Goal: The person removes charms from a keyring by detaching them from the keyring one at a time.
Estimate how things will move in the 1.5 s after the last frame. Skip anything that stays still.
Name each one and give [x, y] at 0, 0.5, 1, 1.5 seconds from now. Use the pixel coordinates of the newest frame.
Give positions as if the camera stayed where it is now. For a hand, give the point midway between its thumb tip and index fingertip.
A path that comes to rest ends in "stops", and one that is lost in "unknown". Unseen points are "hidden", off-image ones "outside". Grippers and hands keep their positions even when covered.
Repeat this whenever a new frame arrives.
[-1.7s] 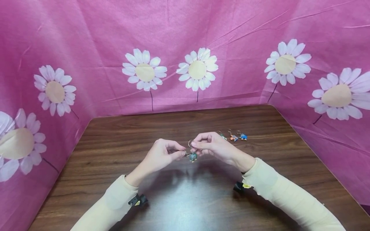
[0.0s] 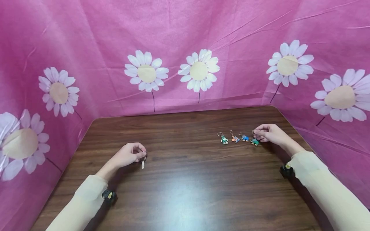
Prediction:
silver key: [143, 162] [145, 150] [146, 149] [146, 147]
left hand: [147, 155] [148, 145] stops

